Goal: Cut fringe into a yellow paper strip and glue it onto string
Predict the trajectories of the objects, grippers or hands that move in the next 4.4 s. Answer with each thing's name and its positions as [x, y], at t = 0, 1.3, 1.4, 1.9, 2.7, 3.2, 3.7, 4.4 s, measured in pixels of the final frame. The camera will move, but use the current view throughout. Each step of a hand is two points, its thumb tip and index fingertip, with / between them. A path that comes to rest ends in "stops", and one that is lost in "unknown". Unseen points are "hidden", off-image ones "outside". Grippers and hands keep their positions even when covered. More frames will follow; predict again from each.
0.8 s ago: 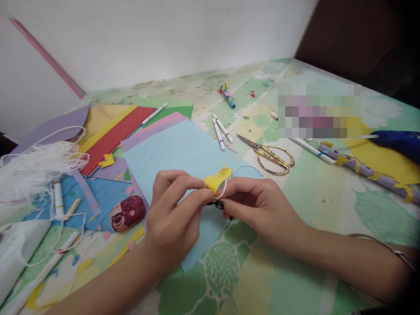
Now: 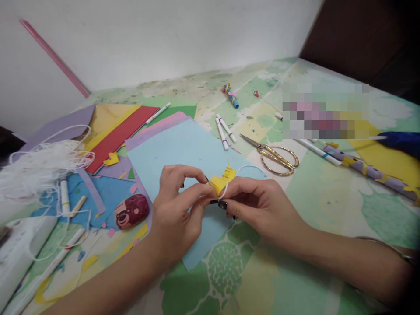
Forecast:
yellow fringed paper strip: [222, 180] [222, 181] [222, 181] [225, 177] [222, 180] [222, 178] [220, 176] [206, 190]
short white string: [236, 174] [234, 173] [234, 173] [236, 173] [234, 173] [231, 174] [230, 174] [223, 190]
left hand: [204, 189]/[216, 195] [213, 200]/[222, 204] [213, 201]/[222, 204] [215, 200]/[225, 197] [217, 209]/[225, 208] [213, 195]/[222, 194] [210, 195]/[220, 190] [212, 200]/[222, 202]
right hand: [223, 206]/[220, 204] [226, 196]/[227, 200] [226, 196]/[228, 200] [227, 196]/[228, 200] [227, 202]/[228, 198] [225, 201]/[226, 199] [226, 193]/[224, 194] [229, 205]/[226, 211]

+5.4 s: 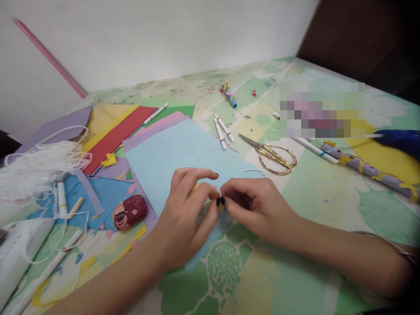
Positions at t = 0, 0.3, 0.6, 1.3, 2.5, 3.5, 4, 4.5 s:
yellow fringed paper strip: [199, 187] [197, 197] [198, 199] [201, 203] [197, 192] [215, 212] [203, 192] [204, 193]
left hand: [210, 200]/[218, 202] [208, 192]/[212, 198] [209, 197]/[213, 199] [210, 199]/[217, 205] [211, 201]/[219, 205] [203, 202]/[216, 211] [203, 203]/[218, 212] [206, 205]/[222, 210]
right hand: [228, 203]/[224, 210] [225, 196]/[216, 198] [224, 197]/[219, 201] [229, 200]/[220, 204] [230, 205]/[225, 210] [229, 213]/[227, 221] [231, 215]/[229, 223] [233, 214]/[231, 221]

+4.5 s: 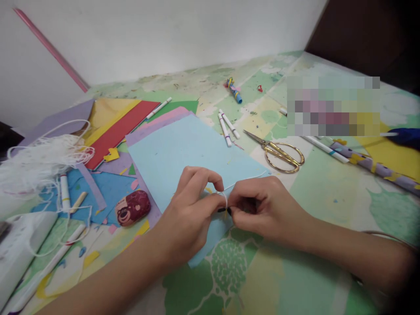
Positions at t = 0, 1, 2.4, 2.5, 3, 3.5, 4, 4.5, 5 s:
yellow fringed paper strip: [209, 190] [207, 202] [206, 200] [206, 200] [203, 198] [207, 198] [204, 205] [202, 203] [201, 203]
short white string: [226, 190] [223, 195] [217, 188] [218, 188] [216, 186] [218, 185] [226, 186] stops
left hand: [211, 202]/[227, 208] [216, 203]/[224, 207] [216, 195]/[226, 197] [217, 194]/[226, 197] [214, 193]/[219, 198] [216, 195]/[223, 197] [223, 198]/[233, 204] [220, 196]/[229, 198] [217, 195]/[225, 200]
right hand: [239, 213]/[236, 220] [230, 200]/[227, 201] [225, 191]/[224, 194] [225, 191]/[223, 194] [234, 191]/[225, 195] [237, 193]/[231, 197] [238, 195]/[239, 213] [242, 206]/[235, 216] [241, 200]/[229, 207]

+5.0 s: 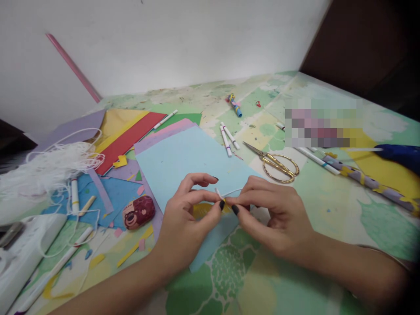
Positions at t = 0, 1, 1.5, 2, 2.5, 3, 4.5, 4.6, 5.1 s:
yellow fringed paper strip: [204, 208] [205, 207] [205, 210] [205, 212] [204, 213] [204, 210] [212, 213] stops
short white string: [226, 193] [222, 192] [223, 192] [225, 192] [230, 200] [231, 202] [231, 206] [233, 206] [236, 205]
left hand: [218, 202]/[226, 207] [217, 197]/[224, 197] [219, 201]/[227, 201] [223, 203]/[231, 202] [228, 209]/[231, 207] [226, 209]/[233, 210] [225, 211]/[225, 217] [227, 212]/[227, 219] [224, 211]/[229, 215]
right hand: [240, 207]/[229, 212] [236, 197]/[228, 200] [237, 200]/[231, 204] [235, 200]/[229, 207] [233, 199]/[234, 201] [236, 200]/[240, 202] [229, 209]/[230, 210] [229, 211]/[233, 211] [231, 207]/[233, 208]

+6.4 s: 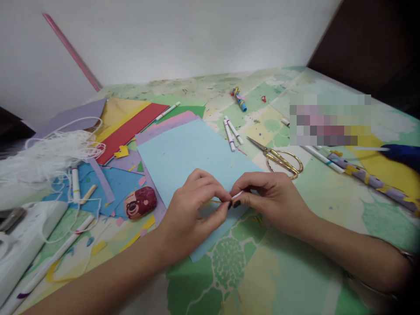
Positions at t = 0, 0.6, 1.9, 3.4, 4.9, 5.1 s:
yellow fringed paper strip: [214, 202] [220, 213] [230, 177] [235, 227] [240, 235] [246, 226]
short white string: [237, 195] [243, 184] [259, 190] [256, 190] [254, 191] [253, 189]
left hand: [227, 201]/[234, 207] [223, 192]/[238, 193] [264, 207]/[252, 178] [241, 195]/[249, 193] [241, 203]/[255, 198] [241, 206]/[258, 197]
right hand: [233, 197]/[232, 201] [242, 184]/[230, 190] [254, 171]/[258, 184] [252, 194]/[244, 189] [249, 195]/[247, 199] [250, 196]/[249, 202]

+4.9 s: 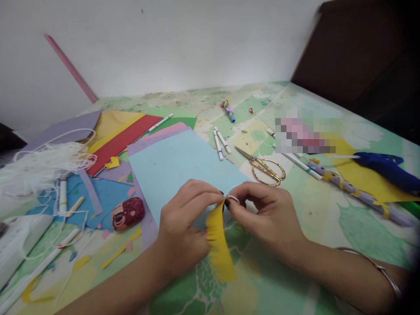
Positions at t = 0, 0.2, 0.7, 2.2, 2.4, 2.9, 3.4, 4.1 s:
yellow fringed paper strip: [219, 242] [226, 233] [230, 228] [195, 200] [194, 201] [196, 204] [191, 202] [225, 229]
short white string: [234, 199] [233, 197] [233, 193] [233, 214] [234, 214] [233, 213] [228, 217] [231, 210]
left hand: [222, 211]/[233, 206] [223, 214]/[236, 204] [213, 209]/[228, 199] [226, 203]/[224, 208] [225, 203]/[226, 209] [225, 205]/[225, 213] [217, 202]/[221, 209] [213, 206]/[227, 202]

